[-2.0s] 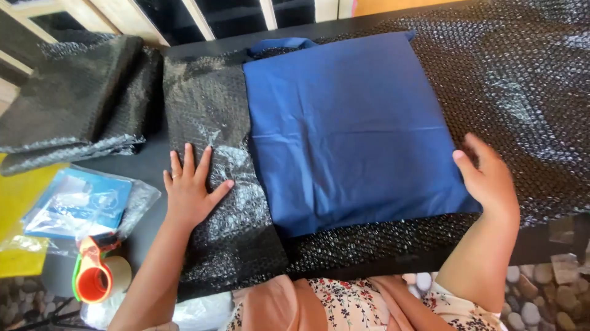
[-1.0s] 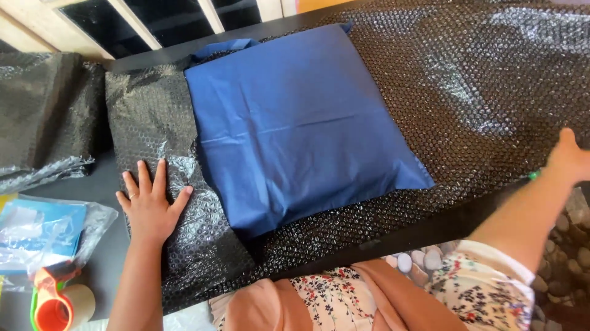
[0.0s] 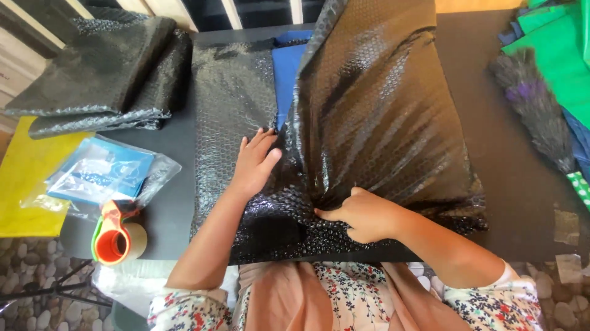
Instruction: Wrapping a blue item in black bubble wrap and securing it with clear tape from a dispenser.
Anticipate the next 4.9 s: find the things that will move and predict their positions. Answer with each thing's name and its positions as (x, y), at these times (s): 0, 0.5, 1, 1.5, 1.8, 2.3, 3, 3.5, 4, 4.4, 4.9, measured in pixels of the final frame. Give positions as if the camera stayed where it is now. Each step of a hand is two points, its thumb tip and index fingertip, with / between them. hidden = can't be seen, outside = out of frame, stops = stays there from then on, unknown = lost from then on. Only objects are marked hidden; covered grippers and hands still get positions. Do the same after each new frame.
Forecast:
black bubble wrap sheet: (346, 143) (336, 134) (325, 138) (327, 134) (322, 138) (323, 143) (332, 131) (332, 133) (328, 125) (329, 125) (330, 129)
left hand: (281, 150)/(280, 140) (271, 166)/(270, 168) (273, 172)/(269, 135) (268, 174)/(263, 137) (267, 174)/(262, 137) (266, 173)/(262, 137) (267, 164)/(262, 126) (262, 167)/(260, 139) (257, 149)/(257, 149) (263, 144)/(258, 141) (255, 151)/(259, 118)
right hand: (348, 227)/(318, 216) (358, 235)/(338, 231) (332, 238)/(326, 221) (436, 218)/(473, 178) (479, 221)/(485, 212) (493, 243)/(496, 251) (353, 177)/(357, 144) (297, 196)/(292, 164) (289, 178)/(280, 164) (279, 198)/(277, 170) (271, 188)/(265, 154)

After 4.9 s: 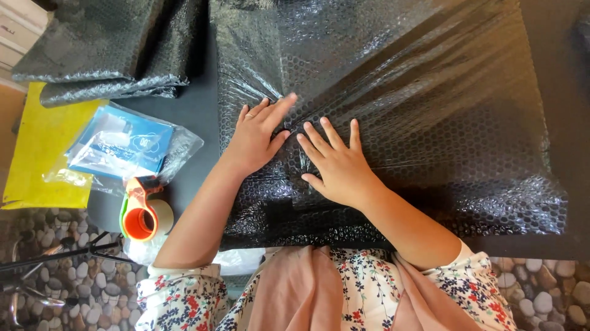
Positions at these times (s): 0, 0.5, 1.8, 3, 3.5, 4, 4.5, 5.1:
black bubble wrap sheet: (378, 110) (389, 111) (389, 127) (369, 128) (370, 126) (374, 126) (378, 121) (380, 125)
left hand: (287, 132)/(293, 94) (299, 134)/(296, 107) (296, 142)/(293, 113) (294, 142)/(288, 113) (294, 141)/(289, 116) (295, 143)/(291, 114) (295, 143)/(290, 115) (305, 184)/(302, 163)

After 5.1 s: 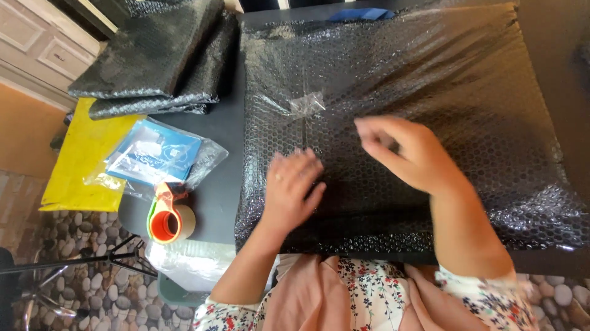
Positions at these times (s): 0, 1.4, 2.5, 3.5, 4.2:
left hand: (326, 187)/(323, 167) (366, 229)/(349, 198) (367, 177)/(366, 173) (399, 205)/(388, 181) (395, 204)/(390, 180)
right hand: (365, 149)/(355, 131) (400, 190)/(398, 190) (388, 204)/(392, 177) outside outside

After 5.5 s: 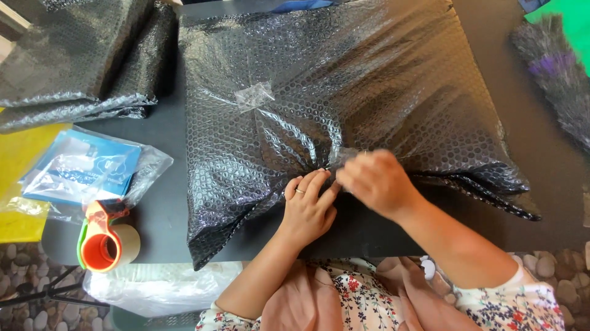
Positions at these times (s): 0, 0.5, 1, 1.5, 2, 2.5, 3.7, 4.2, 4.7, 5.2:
black bubble wrap sheet: (341, 110) (342, 109) (347, 99) (353, 84) (348, 82) (341, 81) (351, 84) (334, 92) (352, 92) (343, 89)
piece of clear tape: (344, 158) (341, 171) (355, 153) (370, 134) stops
piece of clear tape: outside outside outside outside outside outside outside outside (527, 172) (251, 185)
left hand: (330, 201)/(340, 184) (325, 208)/(329, 192) (226, 211)/(212, 192) (229, 234)/(231, 227) (276, 236)/(263, 224) (272, 212)/(278, 204) (246, 188)/(248, 181) stops
right hand: (342, 174)/(338, 169) (338, 186)/(334, 151) (340, 175)/(334, 140) (293, 233)/(268, 218) (298, 221)/(286, 214) (279, 226)/(280, 229) (453, 148)/(460, 154) outside/(575, 249) (529, 188)/(531, 191) (262, 183)/(262, 177)

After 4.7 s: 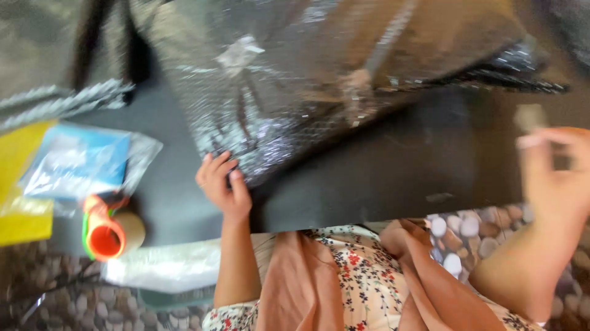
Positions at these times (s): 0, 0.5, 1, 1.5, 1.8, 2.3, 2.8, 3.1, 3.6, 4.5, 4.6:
black bubble wrap sheet: (336, 51) (308, 55) (277, 82) (265, 91) (331, 73) stops
orange and green tape dispenser: (111, 232) (111, 232) (111, 232) (111, 232) (111, 232) (111, 232) (132, 250) (287, 222) (313, 196) (313, 202) (312, 205)
piece of clear tape: (531, 119) (237, 162) (230, 163) (203, 153) (183, 145) stops
left hand: (232, 171)/(236, 163) (232, 171)/(234, 163) (232, 171)/(234, 163) (273, 191)/(236, 154) (243, 174)/(221, 137) (134, 230)/(54, 237) (173, 272)/(113, 259) (297, 266)/(271, 200) (328, 234)/(299, 172) (331, 245)/(312, 236) (329, 251)/(310, 241)
right hand: (533, 136)/(535, 138) (246, 161)/(245, 154) (245, 164)/(240, 154) (248, 171)/(235, 144) (319, 165)/(315, 155) (355, 174)/(350, 162) (343, 198)/(334, 184) (317, 211)/(309, 176) (317, 183)/(328, 152) (315, 181)/(327, 185) (320, 187)/(330, 192)

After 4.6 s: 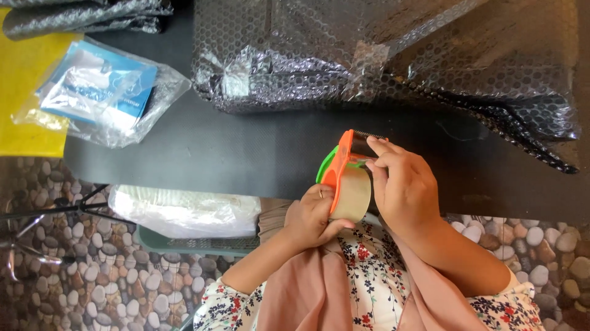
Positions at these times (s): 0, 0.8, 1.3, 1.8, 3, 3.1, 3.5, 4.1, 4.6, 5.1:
orange and green tape dispenser: (348, 177) (270, 261) (249, 280) (219, 294) (185, 247) (192, 246) (204, 248) (213, 257) (217, 263) (220, 263)
piece of clear tape: hidden (322, 221) (284, 214) hidden (192, 179) stops
left hand: (353, 227)/(333, 213) (274, 309)/(254, 293) (240, 328)/(238, 318) outside (212, 269)/(209, 262) (219, 267)/(215, 263) (229, 271)/(223, 269) (219, 288)/(212, 280) (210, 291)/(209, 289) (211, 285)/(214, 283)
right hand: (367, 158)/(378, 166) (335, 203)/(346, 203) (282, 205)/(298, 196) (242, 237)/(260, 228) (175, 220)/(172, 207) (187, 228)/(180, 216) (202, 226)/(205, 227) (223, 224)/(229, 218) (232, 216)/(244, 211) (245, 221)/(260, 223)

